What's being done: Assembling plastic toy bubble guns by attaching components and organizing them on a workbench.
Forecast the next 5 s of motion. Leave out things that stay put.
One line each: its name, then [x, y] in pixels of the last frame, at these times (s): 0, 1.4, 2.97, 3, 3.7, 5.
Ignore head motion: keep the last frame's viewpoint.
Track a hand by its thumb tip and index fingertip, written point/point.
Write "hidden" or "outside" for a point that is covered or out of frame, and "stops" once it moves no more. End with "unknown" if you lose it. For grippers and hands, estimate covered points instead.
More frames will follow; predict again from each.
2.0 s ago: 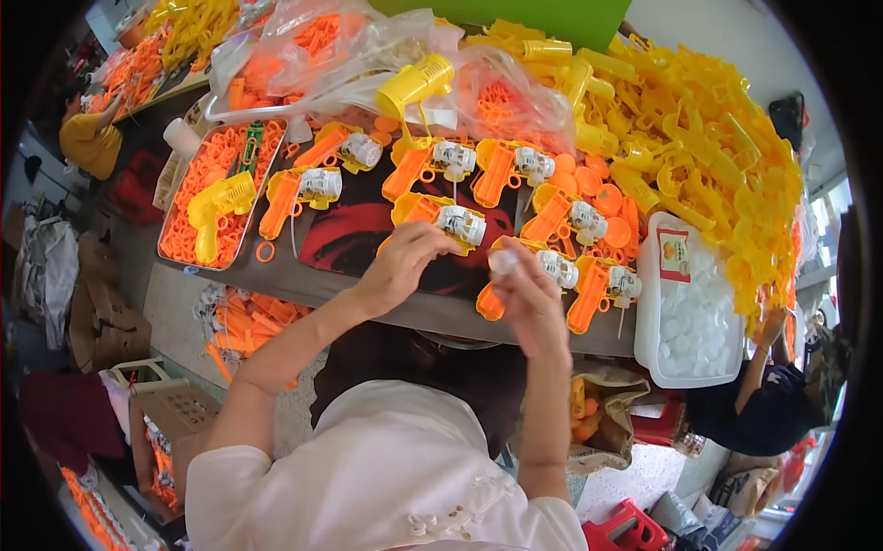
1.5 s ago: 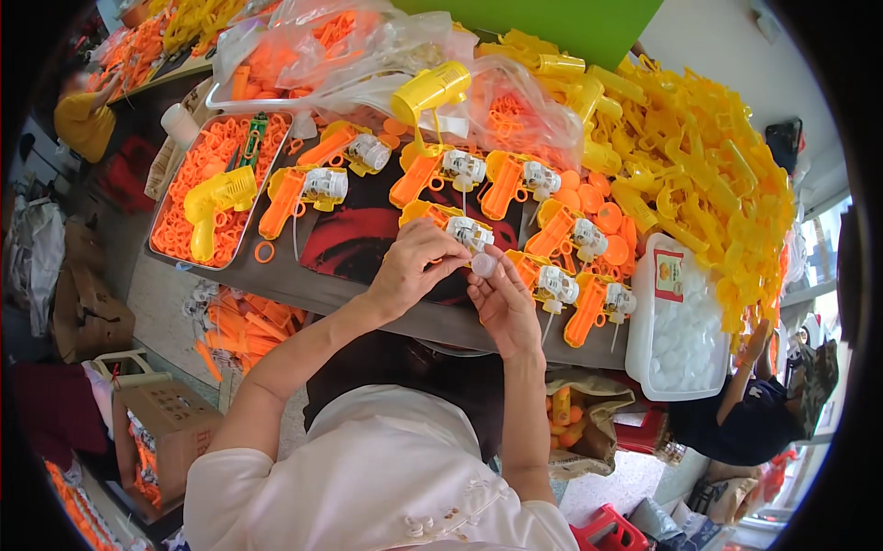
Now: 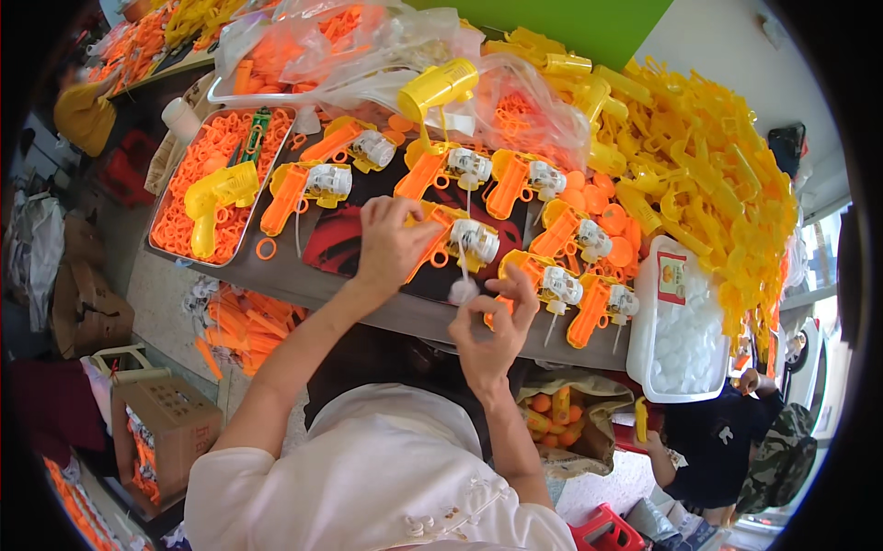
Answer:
small translucent white cap: [462, 292] [445, 265] hidden hidden [468, 262] [470, 263]
left hand: [435, 243]/[439, 233] [442, 281]/[455, 250] [452, 266]/[473, 261] [451, 266]/[472, 260] [442, 259]/[450, 242] [454, 269]/[470, 259]
right hand: [465, 302]/[472, 304] [494, 280]/[509, 268] [458, 242]/[458, 222] [458, 241]/[458, 222] stops

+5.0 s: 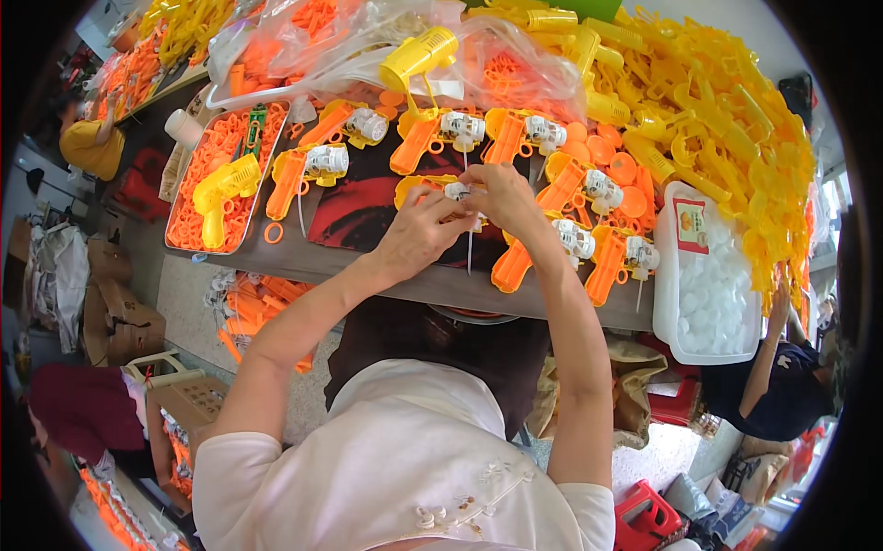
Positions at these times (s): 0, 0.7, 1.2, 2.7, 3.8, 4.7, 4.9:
orange and yellow toy bubble gun: [439, 194] [447, 199] [471, 193] [457, 194] stops
orange and yellow toy bubble gun: [302, 171] [302, 171] [302, 171] [354, 194] [348, 200] stops
small translucent white cap: [472, 223] [484, 216] [493, 210] [493, 210] hidden hidden hidden
small translucent white cap: hidden hidden hidden [428, 238] [431, 217] [409, 226] [397, 227]
left hand: [459, 232]/[473, 221] [428, 245]/[438, 216] [453, 267]/[467, 224] [352, 263]/[364, 250] [421, 220]/[415, 213] [411, 236]/[409, 211] [412, 243]/[413, 218]
right hand: [466, 202]/[466, 181] [491, 228]/[498, 205] [702, 295]/[705, 290] [444, 227]/[421, 218] [438, 227]/[441, 201] [427, 231]/[433, 220] [417, 237]/[421, 229]

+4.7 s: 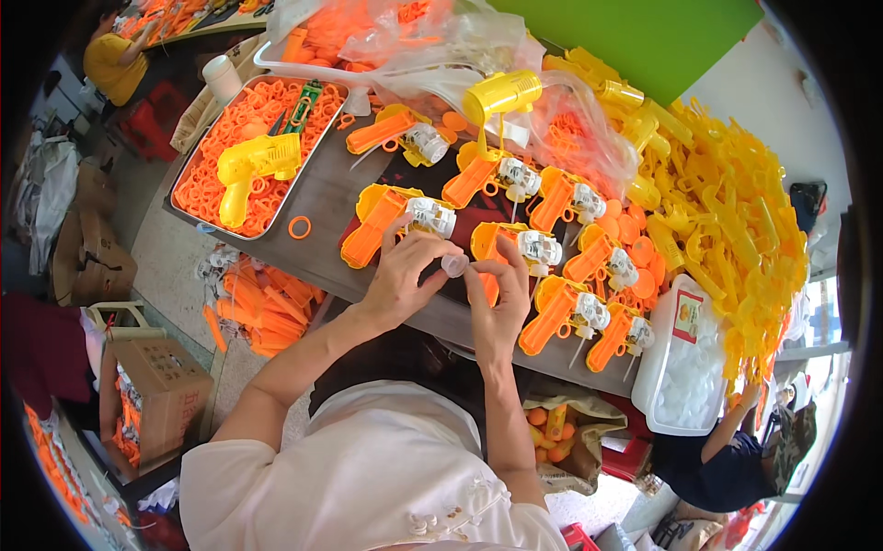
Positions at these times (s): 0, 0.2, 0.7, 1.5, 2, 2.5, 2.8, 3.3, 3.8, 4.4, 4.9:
orange and yellow toy bubble gun: [395, 218] [395, 218] [407, 214] [402, 212] [398, 211] [399, 211] [401, 208] [401, 220] [421, 136] [406, 139] [406, 139]
orange and yellow toy bubble gun: [397, 134] [397, 134] [397, 134] [397, 134] [397, 134] [397, 134] [397, 134] [403, 130] [407, 214] [416, 222] [425, 218]
small translucent white cap: [453, 263] [439, 260] [408, 252] [413, 246] [431, 238] [426, 241] [429, 237] [429, 245] [443, 154] [436, 152] [436, 152]
left hand: [448, 272]/[459, 249] [447, 278]/[459, 258] [405, 259]/[416, 238] [401, 258]/[414, 240] [423, 251]/[438, 245] [404, 246]/[417, 233] [401, 247]/[417, 228] [379, 272]/[403, 245] [401, 172]/[416, 148] [354, 269]/[381, 268] [379, 280]/[387, 273]
right hand: [468, 273]/[477, 263] [455, 275]/[463, 269] [452, 256]/[467, 236] [432, 220]/[439, 198] [431, 220]/[436, 200] [426, 221]/[431, 200] [422, 224]/[433, 202] [414, 165]/[425, 124] [440, 248]/[440, 189] [654, 331]/[658, 323] [698, 353]/[700, 353]

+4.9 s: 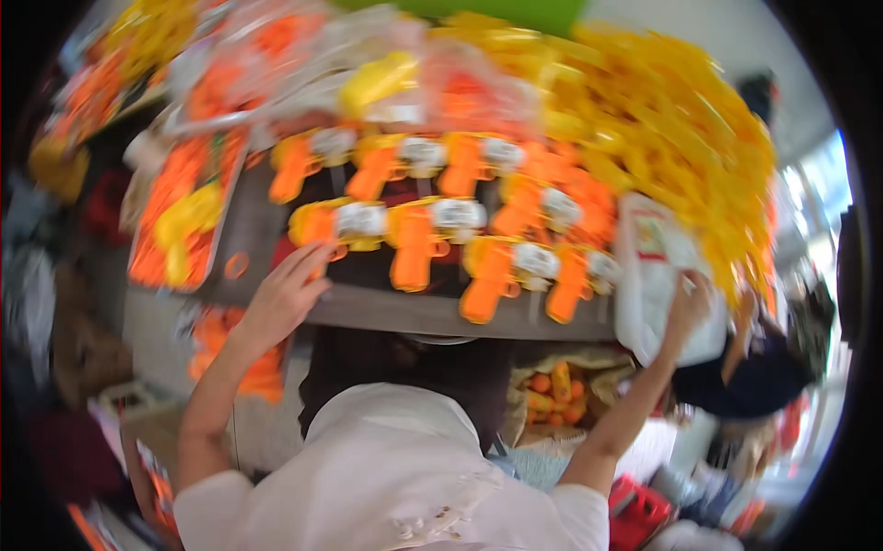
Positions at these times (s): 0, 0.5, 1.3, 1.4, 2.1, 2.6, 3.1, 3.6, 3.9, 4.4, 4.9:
orange and yellow toy bubble gun: [334, 225] [318, 229] [318, 229] [318, 229] [318, 229] [318, 229] [324, 227] [317, 231] stops
small translucent white cap: hidden [376, 242] [376, 240] [375, 241] [367, 270] [355, 262] [344, 255] [339, 258] [334, 262] [353, 249] [283, 242]
left hand: [314, 295]/[319, 287] [361, 247]/[359, 235] [366, 248]/[361, 242] [369, 249]/[363, 242] [372, 278]/[372, 251] [375, 279]/[376, 249] [355, 267]/[352, 243] [349, 273]/[346, 249] [342, 276]/[342, 254] [352, 258]/[363, 246] [338, 263]/[344, 245]
right hand: [673, 269]/[676, 268] [401, 238]/[383, 225] [400, 239]/[392, 223] [398, 241]/[390, 225] [381, 270]/[383, 259] [376, 274]/[381, 262] [380, 227]/[384, 207] [363, 225]/[362, 200] [357, 226]/[358, 205] [354, 228]/[355, 207] [351, 230]/[349, 211]

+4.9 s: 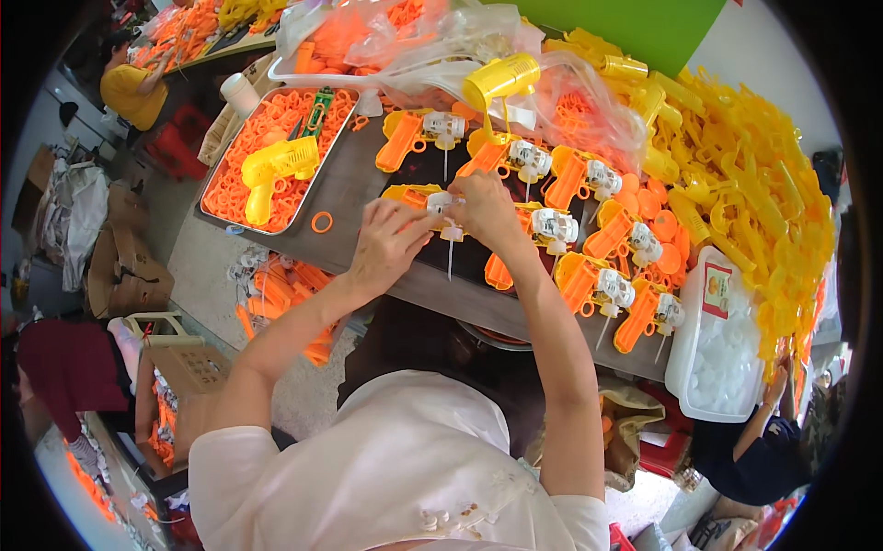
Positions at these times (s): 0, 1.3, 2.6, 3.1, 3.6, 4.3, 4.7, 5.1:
orange and yellow toy bubble gun: [424, 207] [389, 215] [357, 188] stops
orange and yellow toy bubble gun: [590, 284] [590, 284] [521, 264] [520, 274] [521, 276] [525, 279] [523, 284] [538, 302]
yellow gun shell half: [499, 80] [499, 80] [511, 71] [532, 83] [539, 266] [540, 273] [535, 275] [542, 287]
left hand: [433, 241]/[444, 225] [307, 149]/[311, 131] [505, 97]/[501, 52] [504, 114]/[519, 62] [518, 276]/[557, 242] [507, 286]/[545, 250] [503, 291]/[543, 245] [534, 314]/[540, 267]
right hand: [450, 212]/[452, 193] [424, 217]/[435, 199] [559, 280]/[573, 258] [568, 305]/[583, 264] [548, 299]/[577, 238] [545, 303]/[568, 245] [541, 292]/[562, 242] [555, 303]/[566, 271]

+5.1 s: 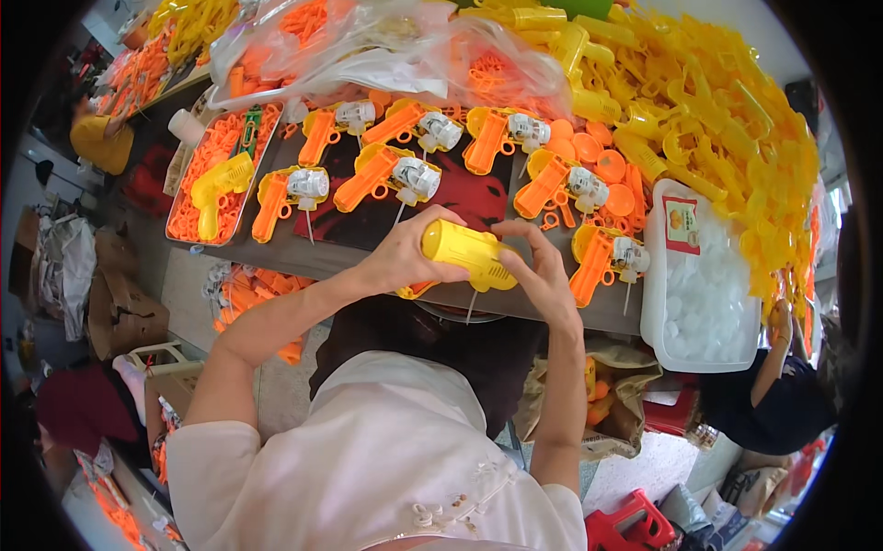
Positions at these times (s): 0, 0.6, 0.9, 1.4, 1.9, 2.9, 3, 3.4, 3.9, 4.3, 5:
orange and yellow toy bubble gun: [455, 264] [450, 257] [436, 253] [396, 197] [368, 222] [397, 209] [400, 216] [407, 224] [451, 218] [479, 239] [463, 221]
yellow gun shell half: [465, 249] [456, 252] [443, 248] [397, 184] [363, 213] [399, 199] [402, 208] [412, 218] [458, 214] [484, 238] [471, 218]
left hand: [465, 279]/[465, 230] [452, 283]/[454, 226] [425, 284]/[423, 227] [402, 237]/[403, 159] [368, 229]/[357, 156] [385, 226]/[394, 150] [401, 237]/[402, 165] [426, 270]/[417, 185] [434, 239]/[424, 193] [465, 272]/[472, 206] [441, 249]/[449, 151]
right hand: [489, 265]/[497, 230] [469, 259]/[475, 228] [455, 265]/[463, 220] [458, 262]/[492, 185] [444, 264]/[458, 206] [442, 273]/[459, 233] [443, 269]/[460, 227] [419, 249]/[436, 211] [497, 253]/[520, 222] [467, 272]/[488, 198] [473, 262]/[505, 187]

